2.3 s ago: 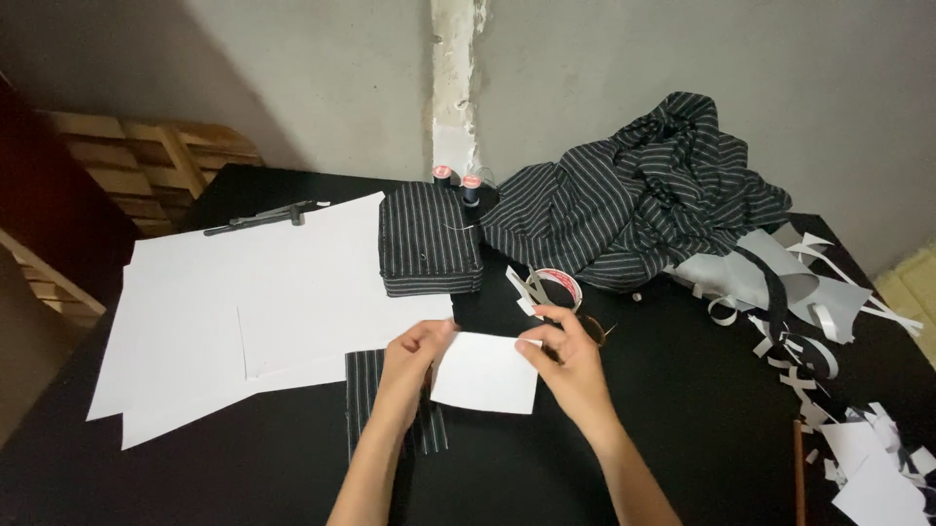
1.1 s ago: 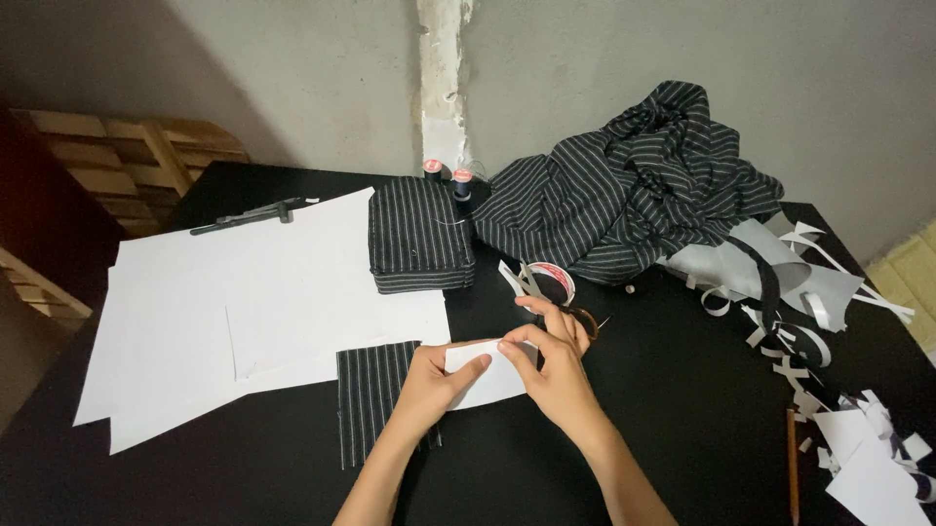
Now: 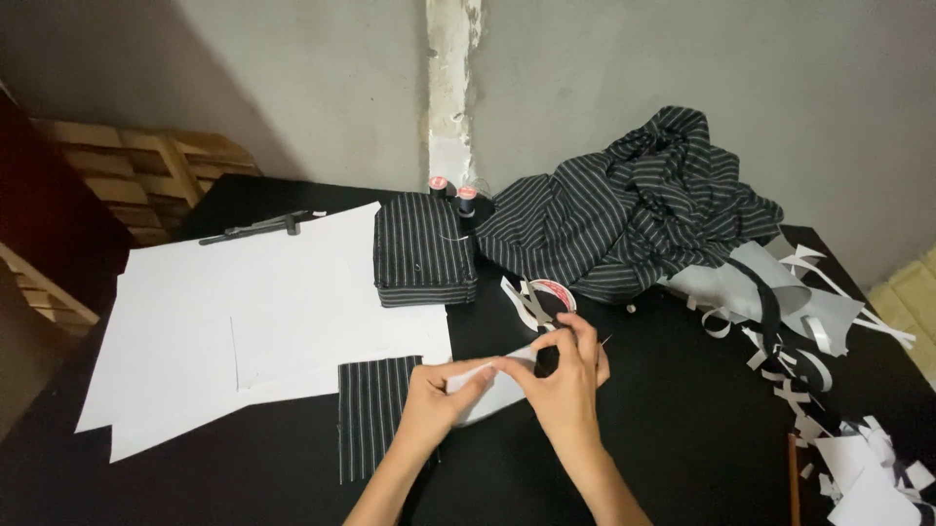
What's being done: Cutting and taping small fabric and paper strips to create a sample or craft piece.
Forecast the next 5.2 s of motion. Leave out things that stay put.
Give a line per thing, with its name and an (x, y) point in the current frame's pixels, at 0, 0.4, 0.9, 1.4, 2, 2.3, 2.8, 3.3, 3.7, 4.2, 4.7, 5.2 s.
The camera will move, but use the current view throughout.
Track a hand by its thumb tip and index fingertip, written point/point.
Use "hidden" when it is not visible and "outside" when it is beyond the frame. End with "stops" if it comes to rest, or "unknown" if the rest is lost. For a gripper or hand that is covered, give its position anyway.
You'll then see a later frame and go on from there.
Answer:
small white paper rectangle: (493, 389) (475, 371) (465, 364) (462, 363) (482, 385) (485, 387) (485, 390) (483, 388) (489, 392) (489, 397) (492, 385) (510, 375)
small piece of double-sided tape: hidden hidden (525, 292) (526, 283) (497, 340) (503, 343) (502, 346) (501, 347) hidden hidden hidden hidden
left hand: (491, 371)/(501, 358) (461, 346)/(460, 341) (440, 339)/(449, 334) (438, 336)/(446, 327) (468, 351)/(480, 335) (472, 359)/(485, 338) (478, 363)/(490, 344) (481, 365)/(493, 347) (480, 368)/(493, 351) (486, 367)/(489, 364) (453, 340)/(488, 349) (484, 366)/(492, 351)
right hand: (497, 364)/(534, 350) (562, 297)/(559, 304) (528, 282)/(522, 288) (539, 286)/(535, 282) (508, 349)/(501, 342) (507, 348)/(514, 306) (506, 351)/(517, 305) (502, 353)/(516, 310) (511, 355)/(509, 324) (498, 364)/(496, 362) (521, 339)/(512, 335) (540, 327)/(533, 337)

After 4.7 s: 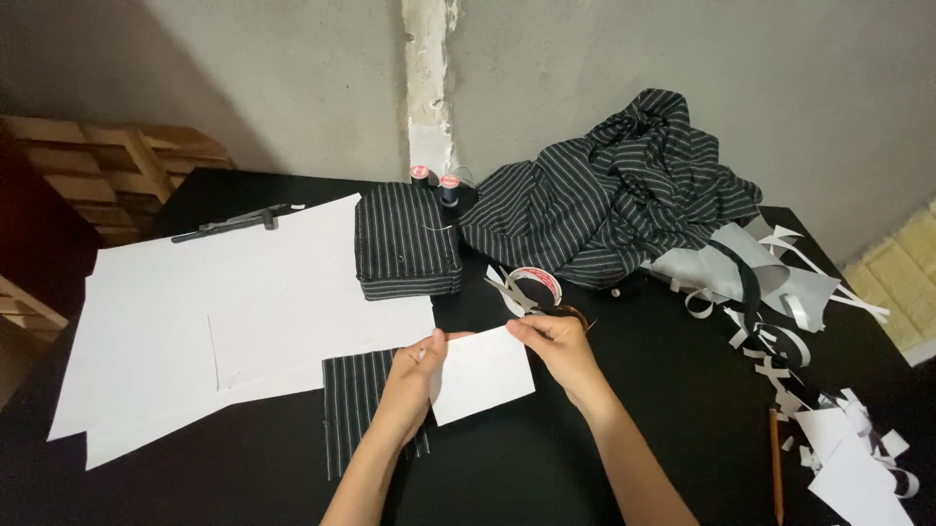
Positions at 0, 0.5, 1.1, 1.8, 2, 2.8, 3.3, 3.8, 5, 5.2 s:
small white paper rectangle: (483, 374) (501, 364) (491, 358) (495, 312) (493, 312) (497, 319) (474, 327) (461, 338) (472, 363) (474, 358)
small white tape backing strip: hidden hidden hidden hidden hidden (472, 345) (610, 274) (807, 366) hidden hidden
left hand: (441, 330)/(478, 338) (474, 356)/(482, 340) (462, 344)/(456, 357) (473, 354)/(481, 343) (475, 354)/(484, 345) (474, 355)/(480, 341) (427, 332)/(431, 331) (410, 333)/(413, 339) (455, 338)/(459, 330) (462, 344)/(469, 335)
right hand: (511, 327)/(502, 323) (529, 314)/(523, 324) (513, 325)/(510, 325) (482, 347)/(479, 342) (487, 346)/(482, 345) (485, 344)/(480, 343) (616, 284)/(615, 287) (795, 361)/(782, 357) (482, 348)/(482, 340) (486, 347)/(485, 341)

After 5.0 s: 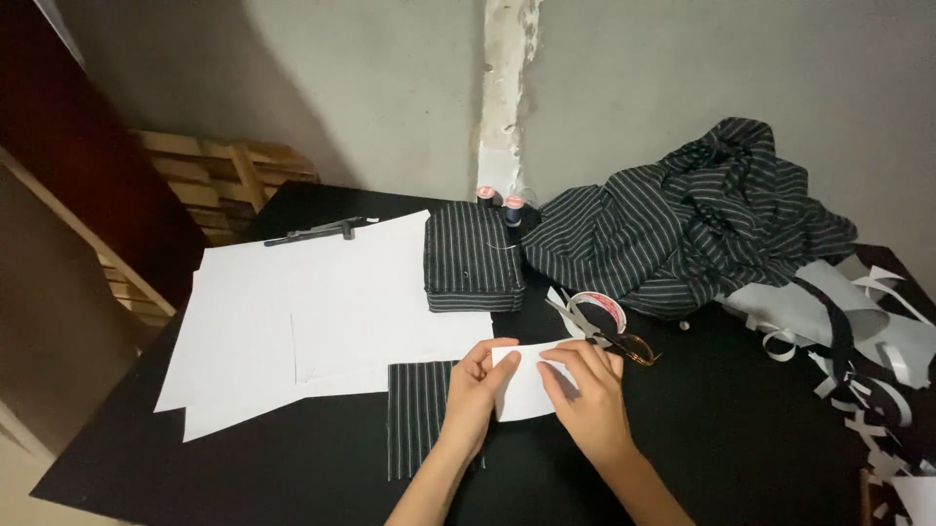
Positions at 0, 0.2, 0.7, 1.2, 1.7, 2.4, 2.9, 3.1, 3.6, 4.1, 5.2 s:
small white paper rectangle: (531, 380) (533, 375) (542, 369) (543, 370) (543, 374) (546, 378) (548, 387) (551, 384) (546, 386) (548, 380) (538, 363)
left hand: (516, 353)/(519, 347) (521, 360)/(528, 352) (532, 370)/(542, 360) (536, 377)/(545, 359) (534, 375)/(542, 358) (530, 374)/(538, 356) (540, 388)/(545, 360) (534, 384)/(540, 358) (534, 388)/(542, 356) (533, 382)/(540, 352) (503, 359)/(505, 336)
right hand: (541, 366)/(542, 358) (545, 366)/(545, 359) (545, 366)/(546, 363) (552, 366)/(549, 361) (556, 361)/(549, 357) (566, 360)/(564, 360) (558, 366)/(557, 374) (581, 357)/(581, 361) (549, 374)/(554, 377) (548, 370)/(561, 367) (860, 368)/(842, 351)

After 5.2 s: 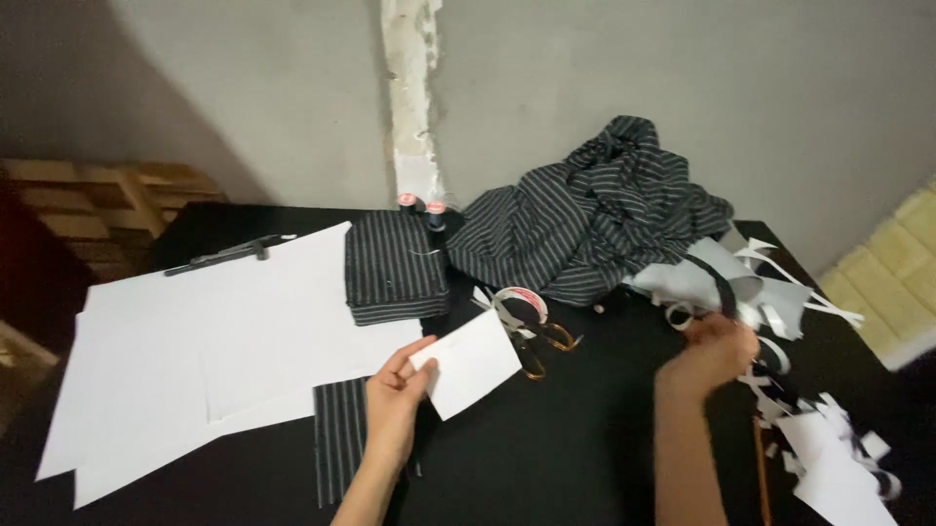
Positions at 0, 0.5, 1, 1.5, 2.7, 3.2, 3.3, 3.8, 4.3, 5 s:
small white paper rectangle: (468, 362) (473, 366) (460, 379) (470, 374) (477, 377) (475, 376) (474, 376) (468, 383) (471, 389) (470, 399)
left hand: (433, 363)/(434, 340) (432, 362)/(436, 342) (460, 372)/(459, 357) (464, 378)/(480, 354) (475, 386)/(488, 360) (473, 383)/(484, 355) (474, 385)/(485, 358) (469, 383)/(482, 357) (472, 382)/(484, 361) (467, 385)/(480, 368)
right hand: (742, 329)/(728, 316) (677, 309)/(683, 302) (486, 358)/(494, 331) (480, 361)/(481, 354) (495, 359)/(491, 363) (487, 362)/(483, 362) stops

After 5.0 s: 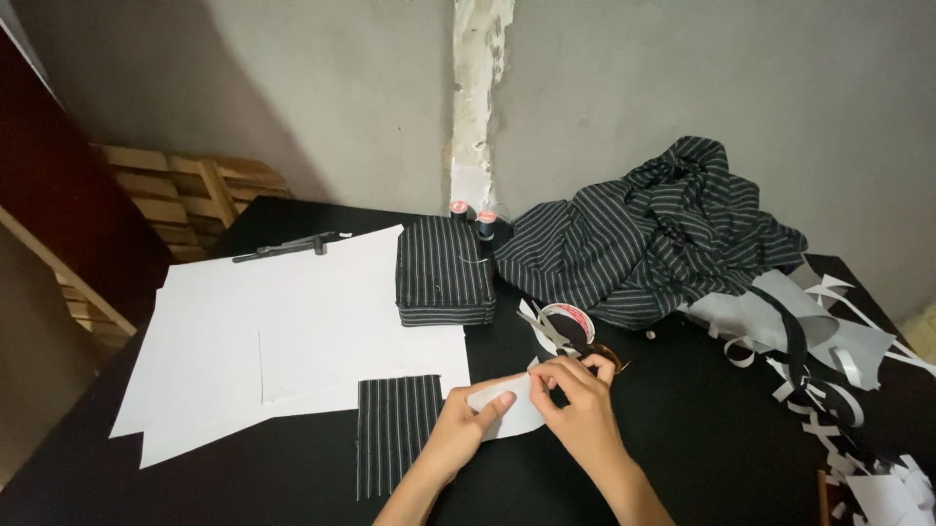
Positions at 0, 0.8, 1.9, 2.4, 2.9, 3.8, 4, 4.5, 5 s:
small white paper rectangle: (513, 405) (515, 395) (500, 375) (507, 377) (537, 359) (543, 402) (539, 387) (538, 394) (537, 395)
left hand: (511, 391)/(525, 375) (510, 397)/(531, 373) (479, 368)/(485, 353) (487, 367)/(494, 356) (504, 379)/(508, 362) (501, 377)/(509, 379) (511, 382)/(519, 384) (515, 385)/(522, 389) (516, 387)/(524, 393)
right hand: (533, 374)/(530, 377) (538, 382)/(528, 372) (804, 385)/(827, 361) (714, 332)/(731, 318) (582, 343)/(570, 362) (556, 363)/(561, 334) (522, 379)/(522, 374) (523, 384)/(521, 379) (524, 385)/(524, 388)

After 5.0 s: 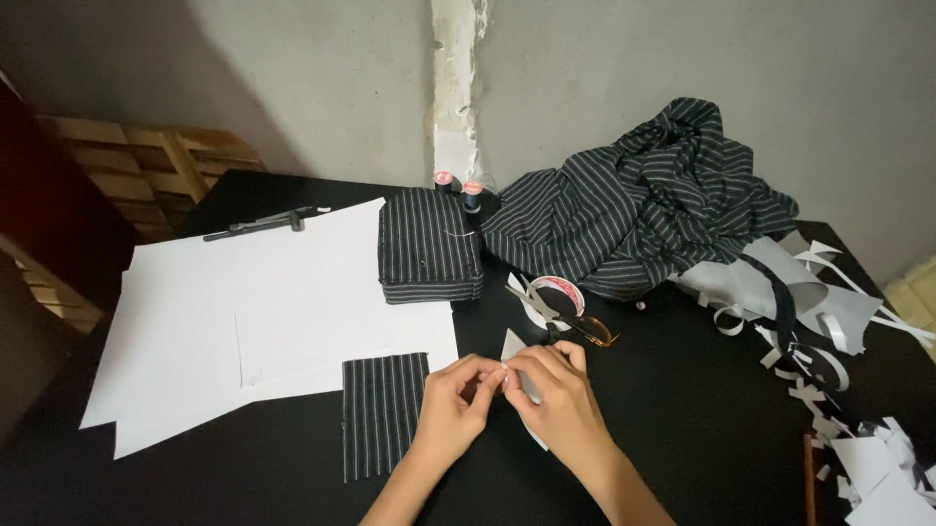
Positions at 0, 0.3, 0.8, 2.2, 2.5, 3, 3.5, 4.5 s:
small white paper rectangle: (522, 380) (533, 387) (510, 360) (533, 360) (529, 323) (521, 321) (521, 333) (508, 336)
left hand: (501, 372)/(509, 378) (502, 371)/(506, 382) (460, 355)/(464, 355) (500, 382)/(502, 382) (504, 376)/(508, 372) stops
right hand: (508, 370)/(509, 373) (522, 363)/(519, 369) (812, 339)/(808, 336) (534, 352)/(530, 350) (507, 366)/(508, 364) (514, 366)/(510, 365) (520, 365)/(514, 366) (510, 373)/(508, 376)

